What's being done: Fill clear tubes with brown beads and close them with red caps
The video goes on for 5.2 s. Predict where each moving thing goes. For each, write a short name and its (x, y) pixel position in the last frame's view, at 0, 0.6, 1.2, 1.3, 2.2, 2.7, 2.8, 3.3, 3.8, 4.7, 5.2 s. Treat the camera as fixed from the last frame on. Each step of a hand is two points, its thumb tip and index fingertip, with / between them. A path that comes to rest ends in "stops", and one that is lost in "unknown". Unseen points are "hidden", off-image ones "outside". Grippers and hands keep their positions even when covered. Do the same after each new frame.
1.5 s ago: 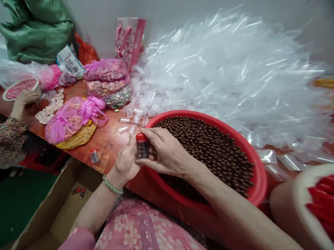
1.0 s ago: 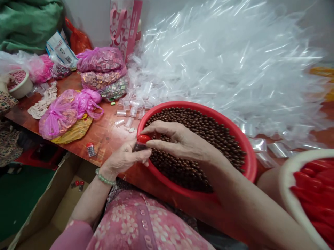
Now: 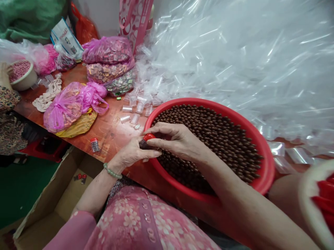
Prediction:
clear tube with brown beads: (144, 144) (145, 142) (145, 147) (146, 148) (149, 143) (149, 151) (150, 153) (158, 151) (148, 150) (148, 154) (148, 158)
red cap: (150, 138) (151, 140) (150, 143) (151, 146) (152, 135) (150, 141) (151, 142) (163, 139) (157, 144) (154, 149) (153, 155)
left hand: (164, 155)/(150, 152) (164, 156)/(155, 150) (158, 161)/(157, 145) (158, 160)/(160, 147) (167, 148)/(160, 150) (167, 152)/(159, 158) (168, 154)/(160, 158) (154, 149)/(169, 145) (158, 157)/(155, 146) (157, 161)/(153, 156) (163, 170)/(157, 166)
right hand: (147, 140)/(143, 139) (149, 142)/(145, 145) (146, 150)/(147, 149) (147, 152)/(147, 152) (142, 152)/(147, 127) (146, 156)/(144, 136) (146, 157)/(145, 137) (151, 156)/(155, 133) (155, 144)/(151, 138) (151, 151)/(149, 147) (154, 157)/(149, 154)

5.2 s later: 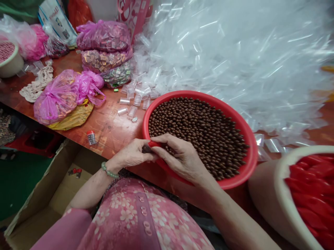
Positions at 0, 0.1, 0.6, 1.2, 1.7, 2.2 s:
clear tube with brown beads: (147, 149) (147, 149) (149, 152) (153, 151) (160, 149) (154, 149)
red cap: (154, 144) (155, 145) (156, 144) (160, 144) (176, 134) (161, 142)
left hand: (163, 159)/(156, 155) (163, 158)/(158, 156) (150, 149)/(155, 156) (155, 149)/(160, 155) (155, 150)/(168, 151) (153, 148)/(162, 152)
right hand: (155, 146)/(150, 143) (155, 147)/(150, 144) (157, 147)/(152, 144) (160, 144)/(156, 145) (174, 135)/(176, 130) (159, 143)/(160, 138)

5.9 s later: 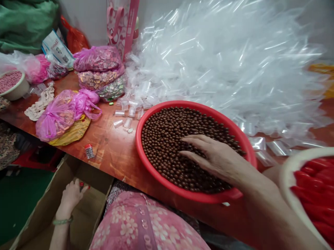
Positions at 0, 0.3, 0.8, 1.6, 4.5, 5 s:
clear plastic tube: (118, 124) (118, 124) (117, 122) (212, 157) (181, 147) (173, 148)
left hand: (86, 184)/(80, 183) (117, 132)/(120, 127) (124, 124)/(118, 114) (186, 152)/(190, 127) (189, 155)/(189, 149) (180, 156)/(179, 153)
right hand: (184, 149)/(180, 141) (182, 146)/(177, 140) (204, 151)/(197, 146) (220, 161)/(213, 159) unknown

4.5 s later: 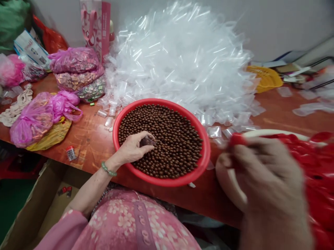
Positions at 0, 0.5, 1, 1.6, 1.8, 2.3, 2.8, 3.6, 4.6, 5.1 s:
clear plastic tube: (148, 141) (143, 142) (141, 141) (139, 137) (141, 140) (145, 141) (143, 140) (145, 141) (142, 140) (142, 145)
red cap: hidden (150, 138) (147, 139) (170, 127) (177, 122) (173, 127) hidden hidden hidden hidden
red cap: hidden (167, 147) (166, 145) (166, 143) (169, 138) (155, 138) (154, 141) (165, 131) (144, 134) (143, 136)
left hand: (155, 147)/(155, 142) (149, 149)/(148, 146) (148, 147)/(147, 145) (149, 145)/(148, 139) (152, 149)/(151, 144) (159, 148)/(155, 142) (156, 144)/(153, 140) (157, 146)/(153, 140) (146, 148)/(147, 138) (149, 146)/(149, 143)

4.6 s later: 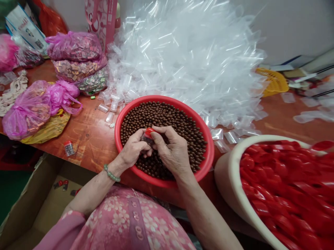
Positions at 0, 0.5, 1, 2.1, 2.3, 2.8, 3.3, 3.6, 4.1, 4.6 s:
clear plastic tube: (147, 140) (146, 145) (148, 145) (147, 147) (147, 147) (147, 147) (141, 168) (83, 173) hidden hidden
red cap: (149, 133) (149, 135) (151, 134) (152, 140) (152, 138) (151, 138) (143, 158) (89, 169) hidden hidden
left hand: (150, 148)/(152, 137) (154, 146)/(154, 143) (159, 144)/(157, 141) (158, 148)/(162, 136) (158, 146)/(160, 141) (157, 145)/(160, 131) (140, 145)/(146, 158) (88, 168)/(94, 166) (103, 128)/(101, 127) (111, 117)/(111, 115)
right hand: (153, 133)/(151, 131) (140, 149)/(147, 131) (143, 149)/(149, 130) (147, 151)/(153, 138) (141, 155)/(151, 135) (143, 150)/(150, 136) (133, 168)/(137, 152) (129, 159)/(126, 145) (146, 141)/(148, 134) (146, 145)/(148, 144)

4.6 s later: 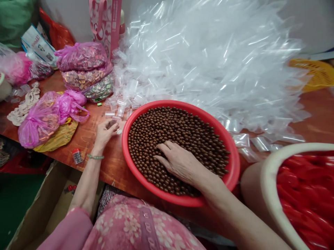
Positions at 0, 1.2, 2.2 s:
clear plastic tube: (114, 124) (163, 143) (169, 149)
handful of brown beads: hidden (187, 134) (180, 137)
left hand: (118, 124)/(117, 122) (172, 144)/(163, 143) (178, 157)/(176, 150)
right hand: (156, 154)/(158, 153) (214, 107)/(194, 123) (189, 121)/(177, 126)

